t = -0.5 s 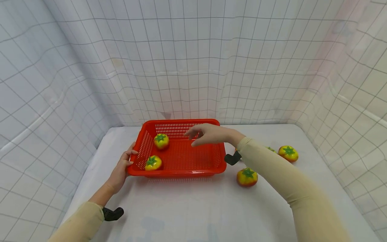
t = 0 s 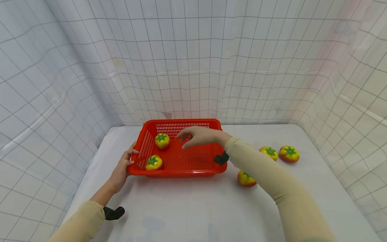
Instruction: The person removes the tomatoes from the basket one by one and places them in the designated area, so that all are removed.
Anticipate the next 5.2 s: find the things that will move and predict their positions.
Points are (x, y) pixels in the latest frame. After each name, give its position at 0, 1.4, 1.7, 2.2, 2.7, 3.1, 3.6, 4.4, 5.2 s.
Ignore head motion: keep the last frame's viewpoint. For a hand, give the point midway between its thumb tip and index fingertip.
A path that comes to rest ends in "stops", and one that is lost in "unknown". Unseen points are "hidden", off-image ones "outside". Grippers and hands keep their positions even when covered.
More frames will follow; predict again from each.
yellow-red tomato with green top: (154, 163) (154, 163) (154, 163) (154, 163) (154, 163) (153, 164) (155, 161) (166, 149) (188, 139)
right hand: (173, 144) (155, 157) (154, 160) (151, 162) (149, 164) (148, 164) (149, 161) (159, 150) (181, 140)

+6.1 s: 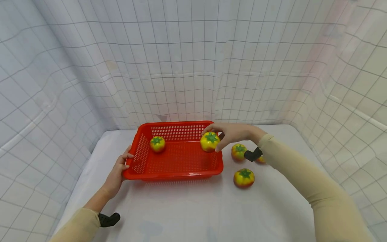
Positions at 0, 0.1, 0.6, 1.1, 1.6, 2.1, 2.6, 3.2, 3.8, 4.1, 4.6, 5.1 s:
yellow-red tomato with green top: (210, 142) (212, 142) (230, 146) (249, 154) (263, 165) (269, 175) (271, 176) stops
right hand: (204, 143) (206, 143) (223, 147) (243, 155) (256, 165) (263, 174) (264, 175) (263, 175) (263, 175) (264, 175) (267, 175) (275, 173)

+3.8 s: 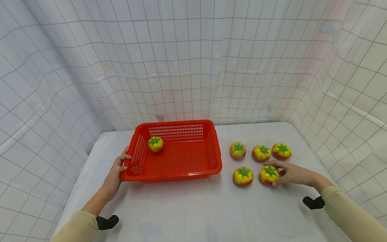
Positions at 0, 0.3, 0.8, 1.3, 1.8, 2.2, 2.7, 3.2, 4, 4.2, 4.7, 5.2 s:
right hand: (262, 173) (262, 173) (265, 173) (274, 171) (278, 163) (261, 152) (237, 146) (209, 139) (171, 133) (168, 135) (158, 136) (153, 138)

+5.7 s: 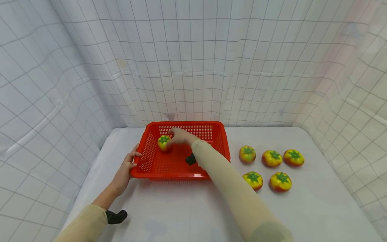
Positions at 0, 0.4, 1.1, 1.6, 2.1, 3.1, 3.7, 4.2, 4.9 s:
yellow-red tomato with green top: (164, 143) (164, 143) (163, 144) (163, 144) (162, 145) (166, 142) (170, 139) (176, 136) (191, 134)
right hand: (161, 139) (161, 140) (159, 143) (157, 143) (157, 145) (160, 142) (164, 138) (170, 135) (186, 134)

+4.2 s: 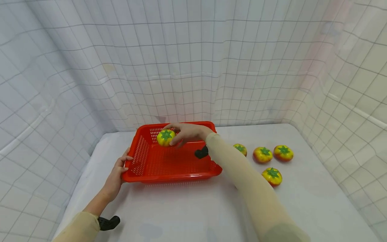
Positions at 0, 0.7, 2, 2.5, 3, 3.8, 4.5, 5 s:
yellow-red tomato with green top: (166, 138) (181, 135) (222, 135) (239, 140) (255, 143) (282, 153) (295, 170) (296, 174)
right hand: (161, 137) (176, 135) (217, 134) (233, 139) (249, 142) (277, 152) (291, 169) (291, 172)

